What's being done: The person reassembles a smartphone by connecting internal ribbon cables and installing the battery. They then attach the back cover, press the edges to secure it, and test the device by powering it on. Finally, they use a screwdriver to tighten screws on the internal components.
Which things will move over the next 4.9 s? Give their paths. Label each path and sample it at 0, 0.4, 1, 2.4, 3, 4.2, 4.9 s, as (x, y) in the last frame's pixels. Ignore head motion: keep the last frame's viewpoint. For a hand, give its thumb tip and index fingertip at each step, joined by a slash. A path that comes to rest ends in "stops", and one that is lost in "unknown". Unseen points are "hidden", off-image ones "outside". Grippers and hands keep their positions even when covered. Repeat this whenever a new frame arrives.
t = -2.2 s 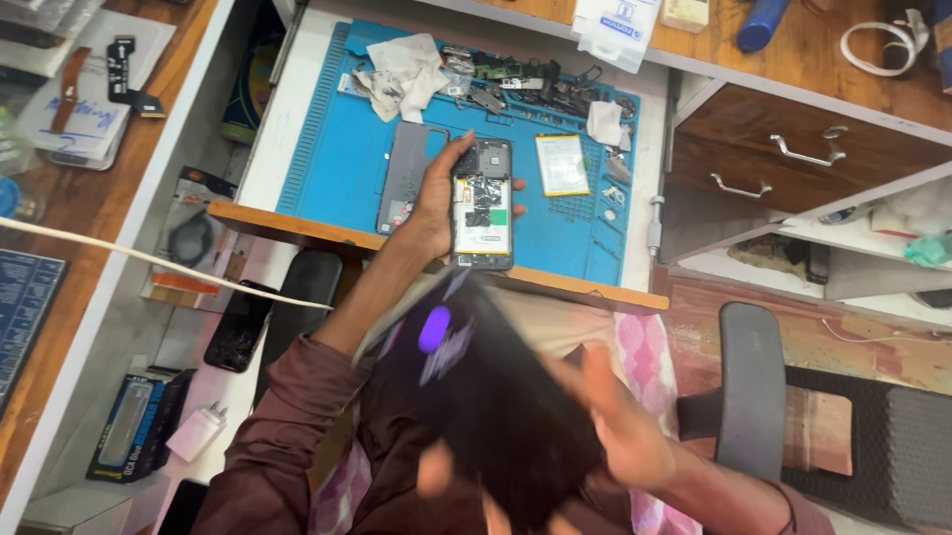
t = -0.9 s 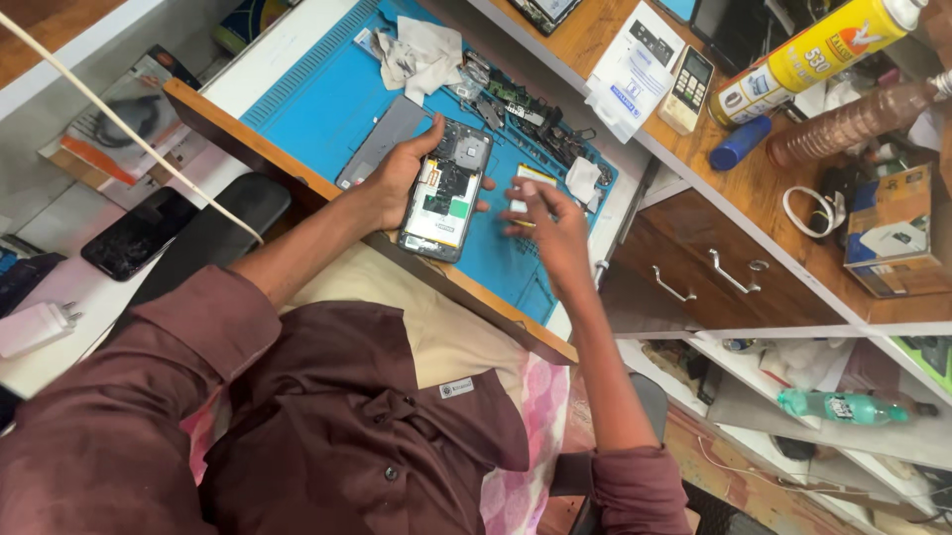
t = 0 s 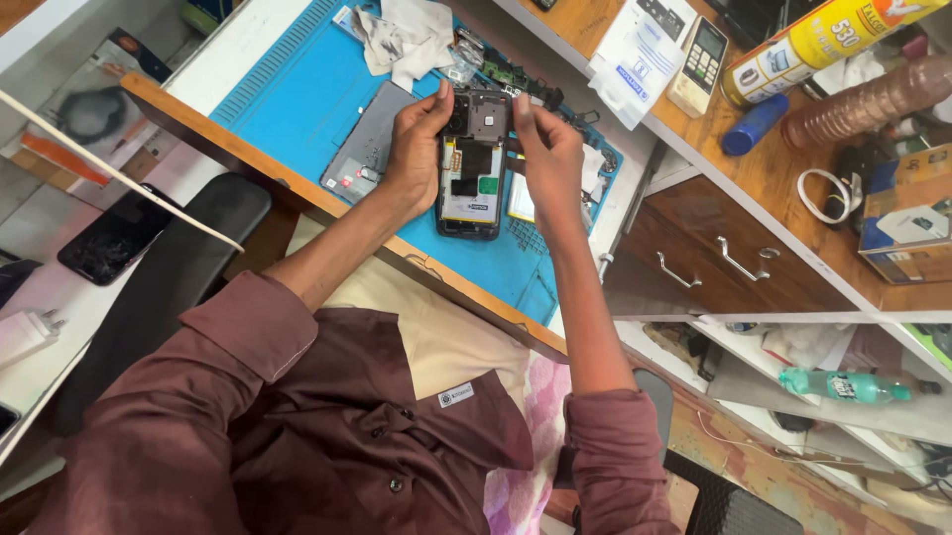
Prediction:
opened smartphone without back cover: (473, 163) (476, 164) (488, 176) (484, 188) (497, 191) (488, 135) (525, 185)
left hand: (444, 83)/(474, 107) (449, 87)/(476, 107) (478, 110)/(490, 128) (479, 114)/(490, 122) (485, 155)/(490, 148) (455, 110)/(422, 78) (513, 195)/(525, 177)
right hand: (523, 98)/(498, 110) (513, 104)/(509, 97) (529, 139)/(519, 135) (519, 135)/(513, 146) (531, 182)/(525, 173) (515, 190)/(509, 173) (592, 153)/(578, 157)

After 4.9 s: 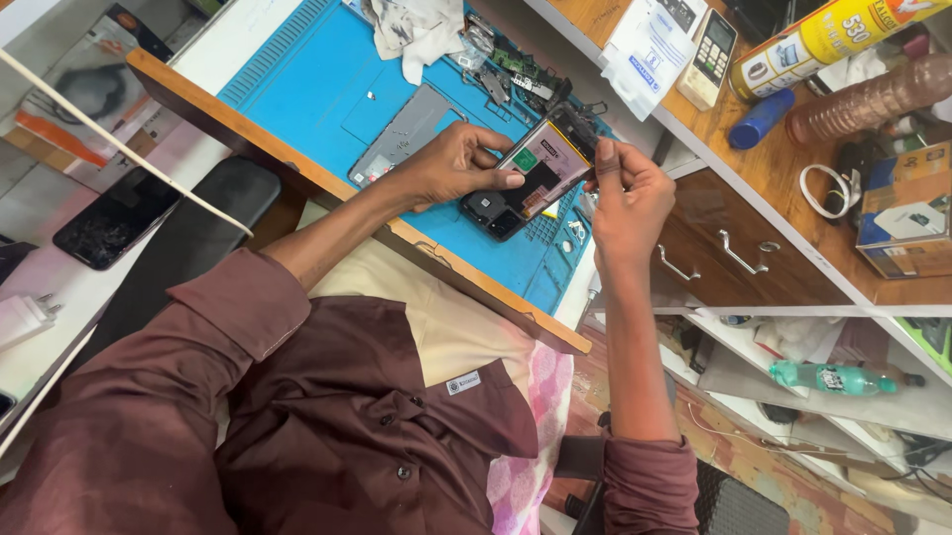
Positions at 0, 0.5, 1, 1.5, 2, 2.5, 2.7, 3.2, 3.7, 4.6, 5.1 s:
opened smartphone without back cover: (533, 174) (516, 180) (516, 177) (511, 177) (507, 183) (511, 188) (507, 188) (508, 191) (501, 187) (493, 175) (485, 166)
left hand: (520, 184)/(531, 166) (493, 129)/(512, 142) (499, 148)/(507, 154) (495, 140)/(509, 135) (496, 148)/(506, 139) (498, 153)/(512, 132) (507, 163)/(509, 130) (504, 165)/(505, 127) (501, 155)/(506, 126) (493, 145)/(492, 121) (484, 130)/(497, 115)
right hand: (603, 143)/(587, 146) (565, 144)/(561, 139) (562, 162)/(551, 145) (550, 172)/(546, 146) (542, 188)/(547, 152) (550, 182)/(538, 163) (545, 179)/(531, 161) (538, 180)/(529, 169) (523, 189)/(528, 159) (508, 218)/(524, 147) (481, 211)/(507, 137)

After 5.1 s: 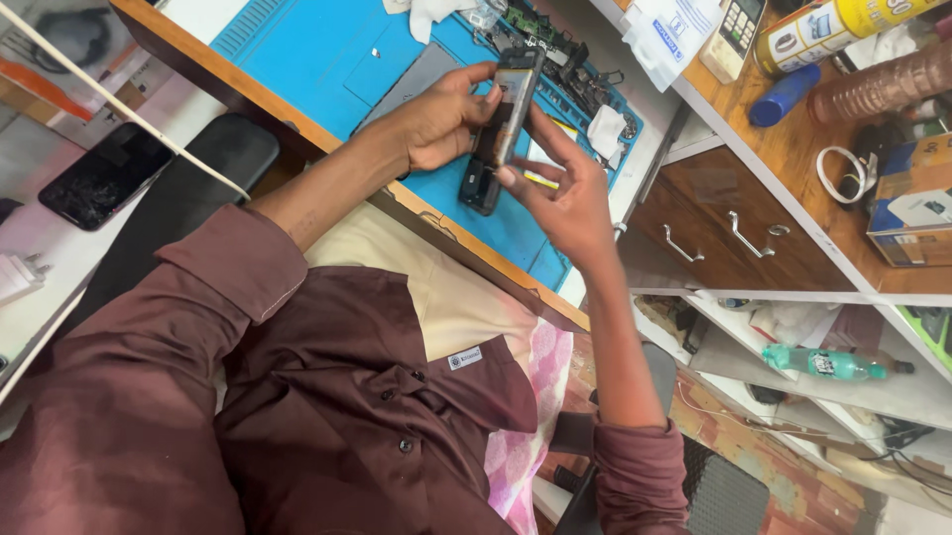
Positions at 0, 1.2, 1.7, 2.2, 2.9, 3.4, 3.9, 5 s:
opened smartphone without back cover: (501, 131) (495, 140) (515, 144) (547, 149) (547, 144) (542, 146) (595, 145) (544, 140)
left hand: (502, 92)/(516, 77) (503, 89)/(517, 90) (510, 91)/(519, 93) (534, 152)/(525, 150) (536, 124)/(523, 150) (528, 121)/(518, 144) (512, 233)/(504, 221) (533, 153)/(521, 127)
right hand: (497, 179)/(529, 100) (501, 125)/(516, 94) (553, 147)/(538, 134) (571, 145)/(553, 151) (572, 140)/(550, 142) (559, 147)/(536, 152) (621, 139)/(591, 139) (568, 148)/(550, 151)

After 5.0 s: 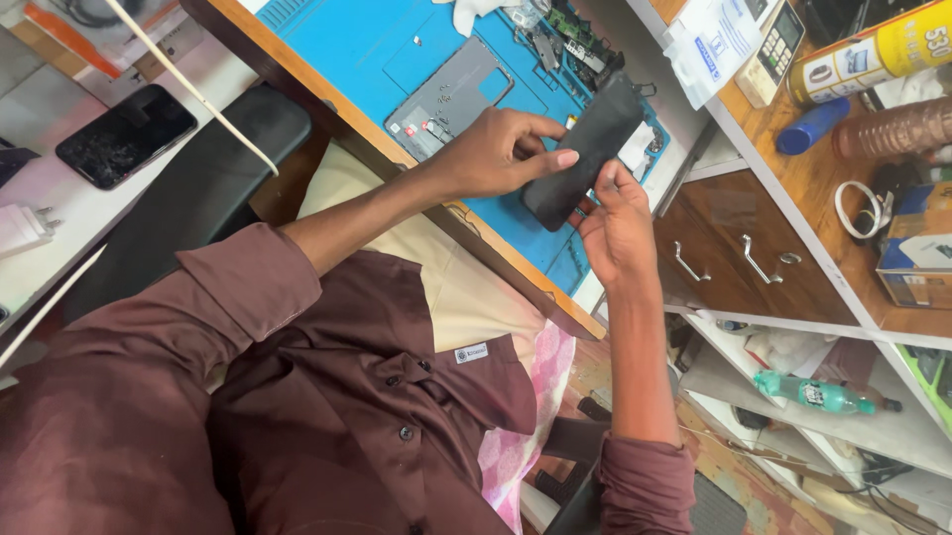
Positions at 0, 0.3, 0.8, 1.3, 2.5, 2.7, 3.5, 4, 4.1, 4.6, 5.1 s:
opened smartphone without back cover: (585, 150) (584, 163) (579, 165) (581, 161) (555, 175) (554, 171) (573, 160) (581, 163) (595, 161) (608, 160) (612, 152)
left hand: (575, 162)/(563, 134) (565, 152)/(565, 155) (562, 162)/(567, 152) (559, 149)/(571, 121) (555, 131)/(580, 98) (553, 123)/(576, 96) (561, 135)/(583, 91) (556, 184)/(594, 92) (544, 199)/(596, 99) (552, 199)/(614, 106) (550, 201)/(576, 48)
right hand: (608, 161)/(587, 161) (607, 165)/(578, 165) (602, 163)/(573, 157) (606, 163)/(580, 160) (575, 172)/(555, 176) (578, 173)/(563, 188) (598, 163)/(579, 169) (609, 165)/(589, 166) (618, 167)/(599, 164) (637, 170)/(618, 160) (646, 157)/(622, 161)

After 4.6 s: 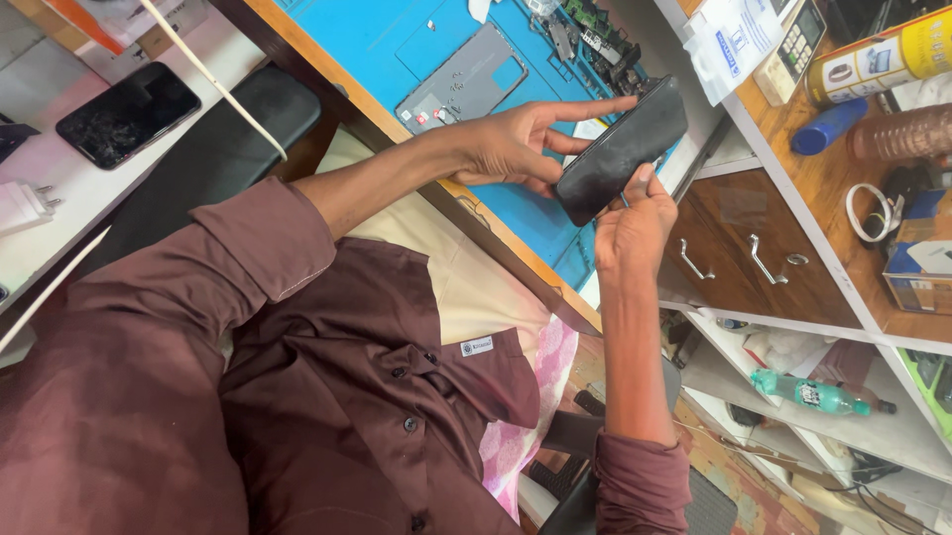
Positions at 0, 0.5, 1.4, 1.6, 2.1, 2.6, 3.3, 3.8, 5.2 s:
opened smartphone without back cover: (622, 152) (626, 143) (619, 134) (615, 131) (611, 133) (614, 144) (608, 194) (615, 192) (561, 118)
left hand: (565, 190)/(632, 96) (563, 192)/(597, 33) (610, 176)/(624, 80) (602, 182)/(624, 69) (598, 185)/(615, 72) (614, 209)/(625, 84) (584, 251)/(641, 145) (580, 267)/(648, 130) (580, 94)/(557, 39)
right hand: (649, 163)/(630, 153) (661, 150)/(635, 153) (675, 152)/(658, 136) (661, 150)/(655, 127) (654, 150)/(660, 128) (660, 162)/(657, 140) (658, 182)/(650, 177) (656, 178)/(648, 173) (577, 184)/(587, 143)

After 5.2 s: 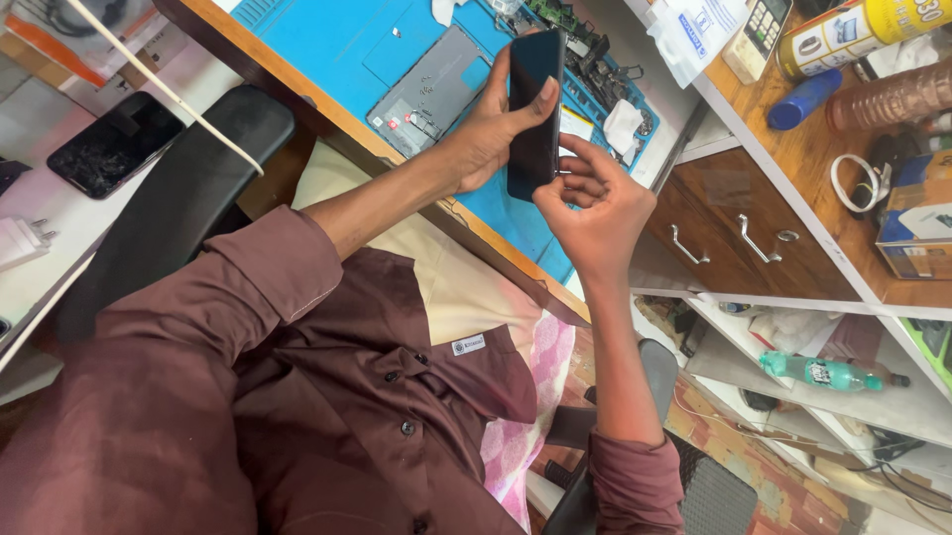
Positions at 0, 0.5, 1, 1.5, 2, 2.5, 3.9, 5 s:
opened smartphone without back cover: (534, 116) (540, 131) (551, 141) (549, 136) (552, 145) (550, 145) (637, 185) (598, 200)
left hand: (549, 91)/(525, 39) (556, 103)/(542, 51) (552, 188)/(563, 47) (555, 200)/(561, 55) (559, 209)/(554, 64) (552, 194)/(555, 58) (662, 244)/(655, 87) (639, 257)/(603, 96)
right hand: (553, 179)/(560, 138) (558, 167)/(565, 149) (576, 152)/(585, 97) (572, 139)/(585, 90) (596, 111)/(587, 78) (601, 97)/(616, 59) (457, 119)/(461, 108) (450, 106)/(459, 100)

